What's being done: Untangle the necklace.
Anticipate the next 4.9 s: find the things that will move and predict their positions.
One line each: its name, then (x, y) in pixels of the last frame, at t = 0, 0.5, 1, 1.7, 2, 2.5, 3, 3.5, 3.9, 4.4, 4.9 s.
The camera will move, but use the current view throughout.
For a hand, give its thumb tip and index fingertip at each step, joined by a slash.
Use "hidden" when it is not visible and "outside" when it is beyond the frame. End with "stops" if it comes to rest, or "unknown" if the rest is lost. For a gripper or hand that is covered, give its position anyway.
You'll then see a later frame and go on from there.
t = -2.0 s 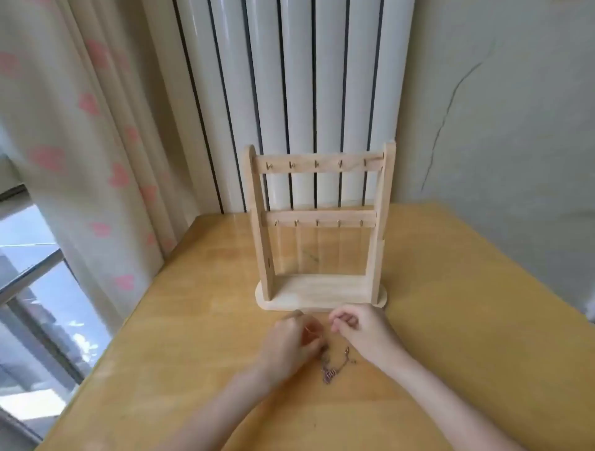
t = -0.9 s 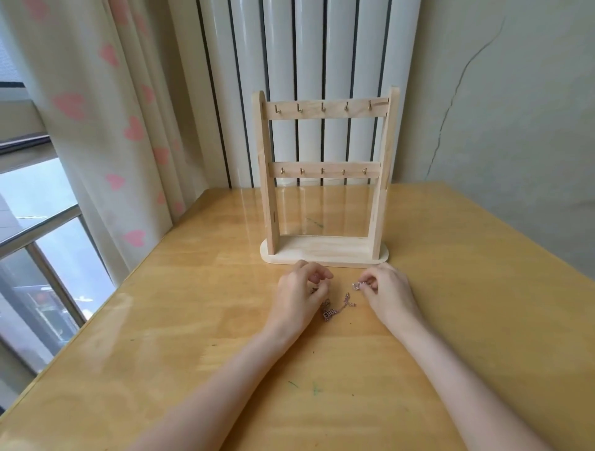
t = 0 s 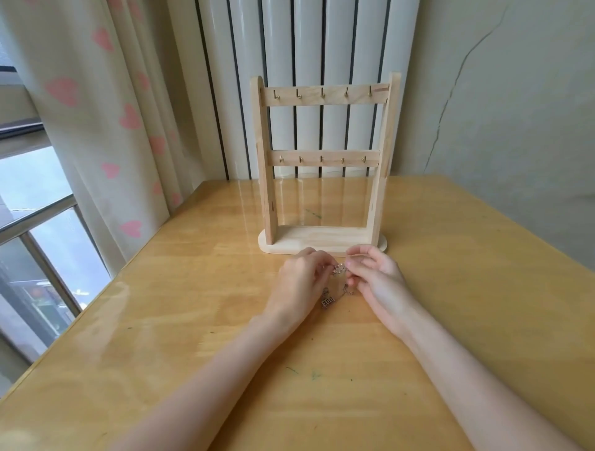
thin shiny beaded necklace: (338, 270) (339, 269) (335, 269) (341, 274) (342, 271) (333, 270) (334, 266) (339, 278) (337, 276) (334, 274) (328, 277)
left hand: (328, 264)/(333, 262) (344, 275)/(340, 272) (333, 262)/(329, 264) (340, 276)/(334, 269) (339, 275)/(340, 269) (329, 261)/(330, 264) (325, 262)/(323, 263) (336, 273)/(339, 268) (334, 272)/(334, 277) (331, 269)/(327, 270) (331, 257)/(327, 261)
right hand: (343, 264)/(344, 255) (338, 264)/(345, 254) (338, 267)/(341, 249) (342, 269)/(347, 257) (344, 266)/(346, 253) (333, 270)/(336, 258) (343, 263)/(340, 263) (336, 267)/(339, 258) (336, 267)/(337, 261) (334, 272)/(335, 261) (328, 268)/(323, 273)

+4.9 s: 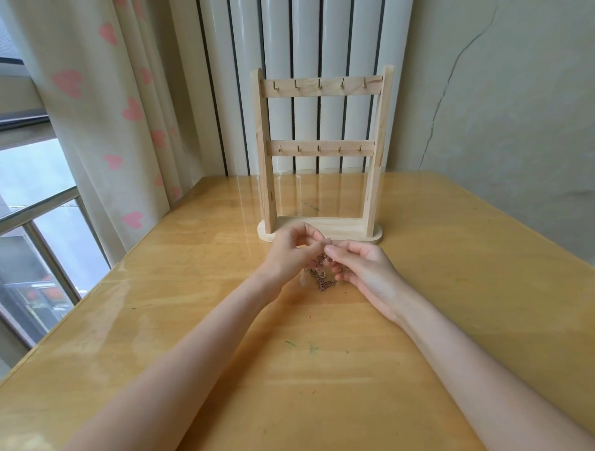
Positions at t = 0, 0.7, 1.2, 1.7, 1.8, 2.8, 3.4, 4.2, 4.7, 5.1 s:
thin shiny beaded necklace: (325, 258) (331, 248) (327, 247) (336, 251) (331, 252) (336, 243) (336, 247) (339, 250) (328, 255) (328, 252)
left hand: (328, 240)/(324, 243) (328, 241)/(323, 243) (322, 234)/(324, 239) (334, 241)/(333, 249) (328, 237)/(325, 244) (330, 246)/(325, 229) (329, 252)/(330, 238) (330, 259)/(333, 241) (319, 248)/(321, 235) (323, 242)/(326, 238)
right hand: (325, 249)/(321, 254) (337, 246)/(334, 247) (335, 242)/(335, 242) (333, 244)/(332, 245) (332, 247)/(331, 246) (336, 246)/(332, 242) (329, 253)/(330, 248) (342, 245)/(351, 234) (328, 261)/(329, 240) (347, 243)/(352, 228)

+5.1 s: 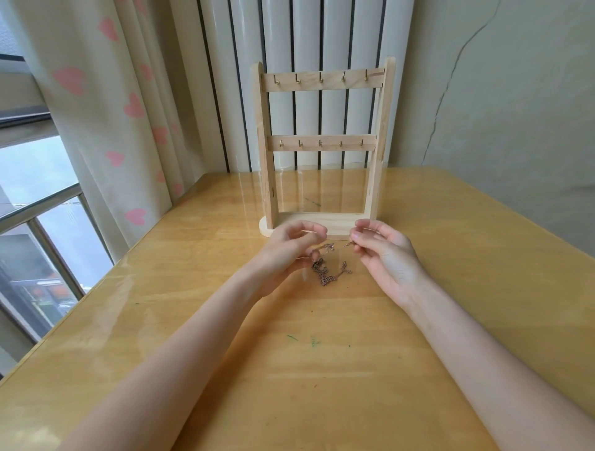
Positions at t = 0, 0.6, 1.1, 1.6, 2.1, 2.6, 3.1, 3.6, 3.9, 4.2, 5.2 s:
thin shiny beaded necklace: (330, 247) (328, 255) (328, 254) (330, 256) (348, 247) (334, 244) (332, 250) (329, 247) (331, 248) (328, 247) (323, 240)
left hand: (325, 237)/(328, 233) (328, 243)/(327, 242) (324, 236)/(323, 238) (326, 234)/(325, 238) (308, 224)/(317, 229) (330, 241)/(331, 234) (329, 242)/(334, 240) (334, 253)/(333, 243) (329, 244)/(329, 244) (324, 237)/(325, 238) (317, 224)/(315, 225)
right hand: (349, 238)/(354, 223) (329, 253)/(327, 246) (338, 242)/(332, 237) (333, 250)/(333, 246) (347, 236)/(350, 232) (332, 247)/(332, 238) (334, 246)/(331, 245) (332, 247)/(335, 241) (334, 244)/(342, 235) (346, 258)/(341, 261) (339, 235)/(338, 227)

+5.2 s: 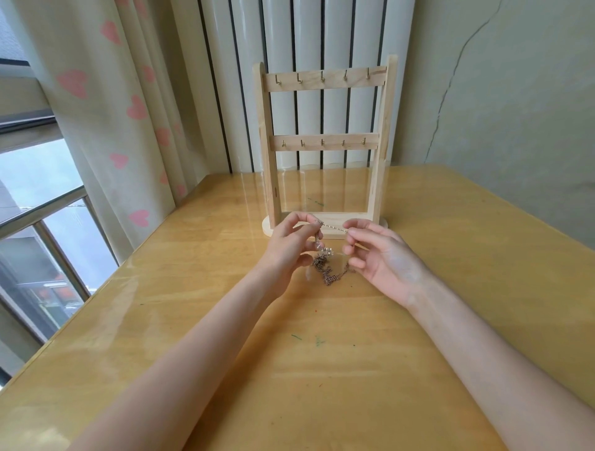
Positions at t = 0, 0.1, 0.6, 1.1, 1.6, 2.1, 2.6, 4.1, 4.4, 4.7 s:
thin shiny beaded necklace: (326, 239) (321, 239) (325, 243) (332, 237) (335, 240) (332, 243) (338, 245) (335, 255) (334, 255) (334, 266)
left hand: (320, 223)/(319, 224) (318, 223)/(316, 224) (321, 230)/(320, 232) (312, 229)/(319, 219) (315, 229)/(321, 223) (326, 237)/(333, 226) (329, 238)/(335, 234) (332, 250)/(332, 251) (333, 247)/(334, 245) (333, 256)/(332, 260)
right hand: (343, 234)/(342, 226) (332, 243)/(329, 239) (333, 247)/(330, 248) (348, 222)/(351, 231) (349, 226)/(349, 233) (337, 237)/(335, 239) (338, 241)/(336, 243) (334, 249)/(333, 249) (333, 249)/(334, 250) (332, 257)/(328, 263)

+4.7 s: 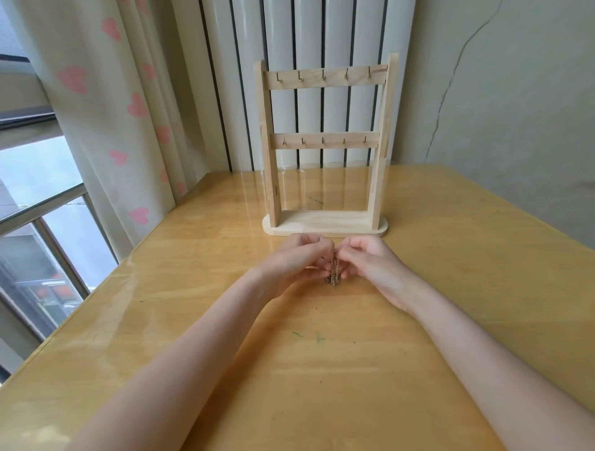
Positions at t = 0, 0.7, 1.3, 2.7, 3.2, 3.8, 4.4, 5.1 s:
thin shiny beaded necklace: (335, 264) (330, 257) (336, 254) (331, 246) (340, 250) (331, 253) (343, 261) (339, 250)
left hand: (333, 253)/(332, 258) (331, 249)/(340, 252) (330, 245)/(330, 248) (313, 230)/(313, 234) (330, 234)/(329, 234) (327, 236)/(327, 228) (339, 247)/(339, 232) (329, 242)/(332, 244)
right hand: (332, 255)/(328, 260) (328, 252)/(333, 250) (336, 245)/(334, 248) (340, 243)/(339, 247) (355, 230)/(349, 227) (332, 250)/(330, 256) (337, 253)/(339, 251) (343, 241)/(350, 245)

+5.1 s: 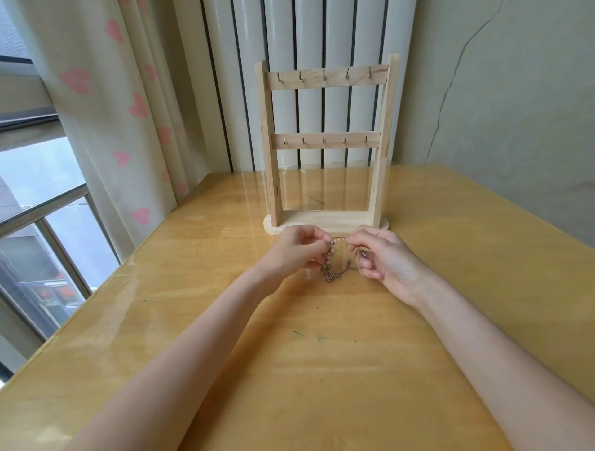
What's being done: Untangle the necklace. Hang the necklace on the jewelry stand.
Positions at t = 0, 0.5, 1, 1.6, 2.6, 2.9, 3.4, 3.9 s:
thin shiny beaded necklace: (340, 249) (336, 249) (332, 246) (329, 253) (322, 254) (325, 262) (330, 217) (277, 110)
left hand: (330, 242)/(333, 244) (337, 240)/(333, 240) (322, 227)/(320, 229) (328, 220)/(325, 227) (325, 215)/(322, 221) (336, 230)/(335, 236) (309, 184)/(309, 190) (258, 81)/(274, 92)
right hand: (344, 241)/(351, 245) (341, 237)/(341, 241) (336, 242)/(331, 244) (335, 250)/(328, 234) (334, 245)/(335, 227) (325, 253)/(326, 257) (326, 160)/(317, 171) (275, 53)/(273, 62)

